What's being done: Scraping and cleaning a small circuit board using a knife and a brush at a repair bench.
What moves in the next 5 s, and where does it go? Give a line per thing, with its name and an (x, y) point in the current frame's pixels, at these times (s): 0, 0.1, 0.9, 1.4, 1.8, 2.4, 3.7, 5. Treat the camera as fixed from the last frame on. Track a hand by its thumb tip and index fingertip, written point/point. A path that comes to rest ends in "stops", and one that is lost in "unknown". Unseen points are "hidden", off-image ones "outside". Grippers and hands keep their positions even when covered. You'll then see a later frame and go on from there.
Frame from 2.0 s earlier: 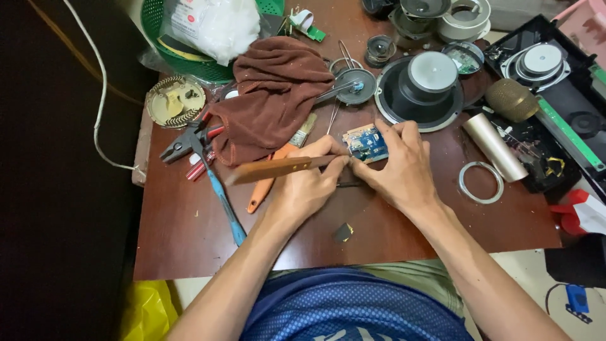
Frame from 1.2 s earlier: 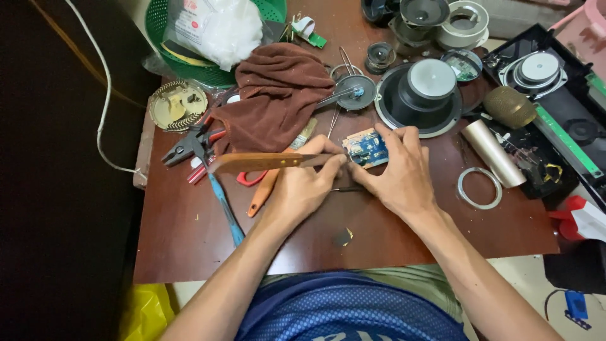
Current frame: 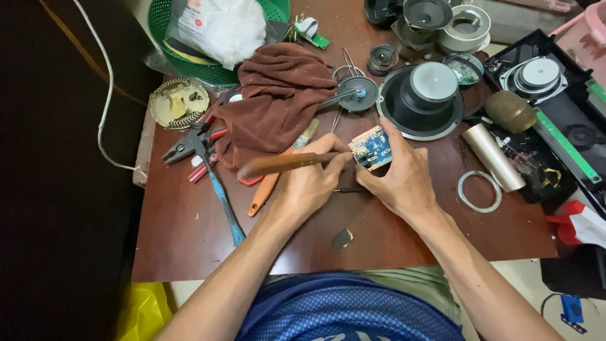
wooden-handled knife: (305, 160) (306, 162) (320, 179) (345, 194) (340, 199) (351, 215) (357, 212) (263, 148)
left hand: (349, 154)/(347, 154) (348, 153)/(349, 152) (352, 156)/(352, 156) (358, 161)/(356, 166) (370, 156)/(366, 154) (353, 169)/(357, 170) (349, 180)/(359, 174) (341, 162)/(328, 156)
right hand: (358, 173)/(382, 118) (359, 172)/(382, 118) (357, 169)/(381, 114) (360, 169)/(386, 117) (364, 166)/(395, 118) (355, 168)/(386, 133) (363, 170)/(377, 131) (352, 164)/(383, 130)

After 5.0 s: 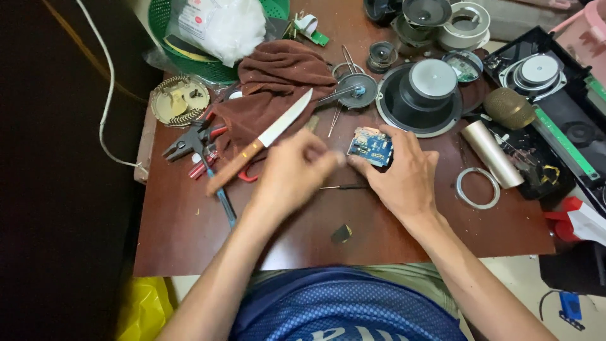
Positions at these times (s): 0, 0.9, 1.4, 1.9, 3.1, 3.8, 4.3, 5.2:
small blue circuit board: (370, 147) (364, 156) stops
thin black precision screwdriver: (348, 188) (316, 155) (332, 160) hidden (337, 159) stops
left hand: (340, 158)/(326, 152) (320, 157)/(319, 150) (342, 158)/(335, 157) (344, 161)/(340, 163) (343, 157)/(335, 157) stops
right hand: (350, 160)/(381, 127) (342, 169)/(367, 138) (345, 171)/(368, 140) (355, 174)/(366, 140) (351, 172)/(368, 139) (348, 173)/(369, 139) (352, 172)/(368, 140) (351, 168)/(371, 141)

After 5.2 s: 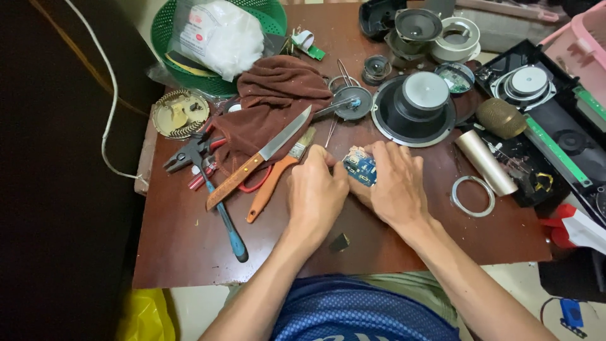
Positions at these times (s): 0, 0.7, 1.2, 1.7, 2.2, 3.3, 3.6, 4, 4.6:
left hand: (339, 167)/(329, 169) (338, 164)/(331, 166) (343, 166)/(334, 168) (343, 166)/(332, 169) (342, 161)/(334, 164) (343, 156)/(336, 159) stops

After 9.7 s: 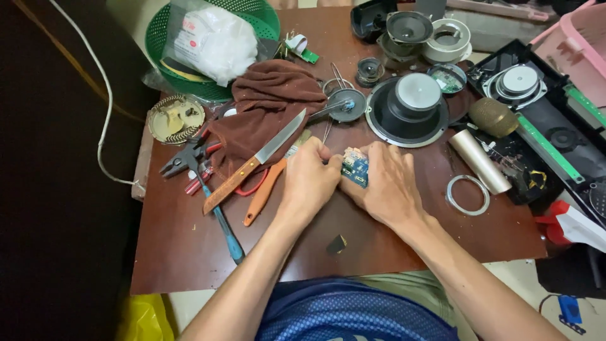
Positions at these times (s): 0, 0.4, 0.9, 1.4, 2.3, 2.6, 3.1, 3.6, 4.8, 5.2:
small blue circuit board: (355, 167) (356, 166) (354, 166) (349, 157) (341, 155) (339, 156) (338, 155) (340, 153) stops
thin black precision screwdriver: hidden hidden (322, 157) (300, 166) (327, 178) (328, 179) (334, 177) (335, 177) hidden hidden
left hand: (338, 157)/(329, 161) (340, 157)/(332, 160) (340, 147)/(330, 152) (314, 161)/(312, 158) (335, 180)/(336, 174) (336, 179)/(337, 175) (342, 176)/(338, 175) (343, 176)/(339, 173) (345, 169)/(342, 169) (344, 170)/(341, 169)

